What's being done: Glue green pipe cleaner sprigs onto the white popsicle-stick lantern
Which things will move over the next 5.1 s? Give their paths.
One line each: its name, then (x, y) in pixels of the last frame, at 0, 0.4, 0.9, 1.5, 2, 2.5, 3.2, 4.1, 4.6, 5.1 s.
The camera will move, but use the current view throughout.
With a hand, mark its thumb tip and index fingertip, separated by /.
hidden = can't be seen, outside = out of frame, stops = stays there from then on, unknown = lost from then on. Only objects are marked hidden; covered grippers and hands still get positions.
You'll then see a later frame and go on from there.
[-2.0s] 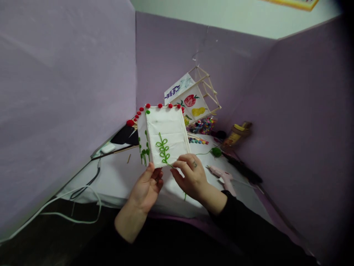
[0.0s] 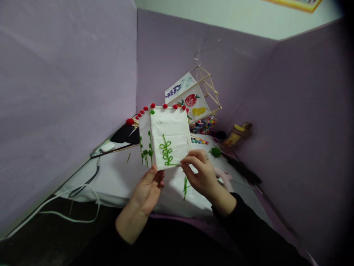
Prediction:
right hand: (185, 164)/(182, 163) (181, 163)/(178, 164) (184, 161)/(180, 164) (184, 161)/(181, 162) (177, 170)/(172, 169) (178, 168)/(174, 168) (180, 167)/(175, 168) (180, 164)/(173, 168) (178, 166)/(172, 167) (177, 168)/(172, 167)

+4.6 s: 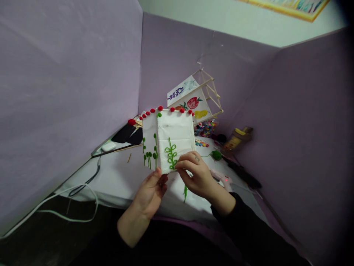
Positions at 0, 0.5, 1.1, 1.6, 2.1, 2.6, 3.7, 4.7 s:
white hexagonal lantern with red pom-poms: (168, 140) (168, 140) (168, 140) (168, 140) (167, 140) (165, 142) (164, 144) (159, 141)
short green pipe cleaner piece: (175, 168) (174, 169) (174, 169) (171, 170) (170, 170) (169, 171) hidden hidden
left hand: (161, 168)/(161, 169) (161, 168)/(161, 169) (160, 168)/(161, 169) (167, 171)/(162, 161) (172, 170)/(166, 160) (172, 170)/(163, 158) (158, 174)/(155, 170) (193, 186)/(192, 186)
right hand: (180, 168)/(175, 169) (179, 170)/(174, 169) (180, 171)/(174, 169) (177, 171)/(171, 168) (176, 172)/(171, 169) (177, 174)/(170, 170) (341, 168)/(341, 162) (200, 183)/(192, 178)

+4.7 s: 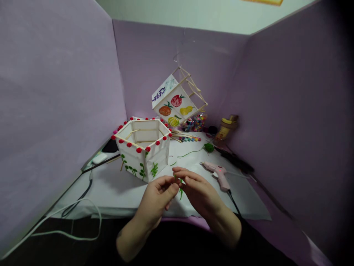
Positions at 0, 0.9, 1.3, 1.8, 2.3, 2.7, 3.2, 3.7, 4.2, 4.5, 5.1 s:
short green pipe cleaner piece: hidden (167, 180) (171, 184) (171, 186) (170, 186) (170, 186) (169, 186) (172, 178) (181, 185) stops
left hand: (180, 184)/(181, 183) (167, 184)/(167, 187) (170, 188)/(170, 191) (171, 189)/(170, 194) (170, 189)/(168, 193) (170, 188)/(168, 193) (169, 189)/(167, 192) (175, 183)/(171, 187) (176, 188)/(181, 187) (174, 186)/(178, 186) (174, 188)/(178, 184)
right hand: (186, 180)/(178, 176) (245, 183)/(238, 183) (248, 193)/(241, 186) (264, 201)/(263, 203) (256, 190)/(261, 188) (263, 184)/(260, 183) (278, 188)/(288, 193) (282, 218)/(277, 202) (196, 183)/(201, 185) (202, 165)/(197, 181) (183, 187)/(183, 180)

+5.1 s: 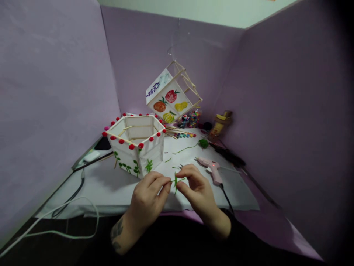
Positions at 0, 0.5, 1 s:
left hand: (167, 184)/(171, 180) (170, 185)/(174, 182) (175, 183)/(175, 183)
right hand: (176, 183)/(177, 177) (178, 182)/(178, 182) (182, 178)/(183, 180)

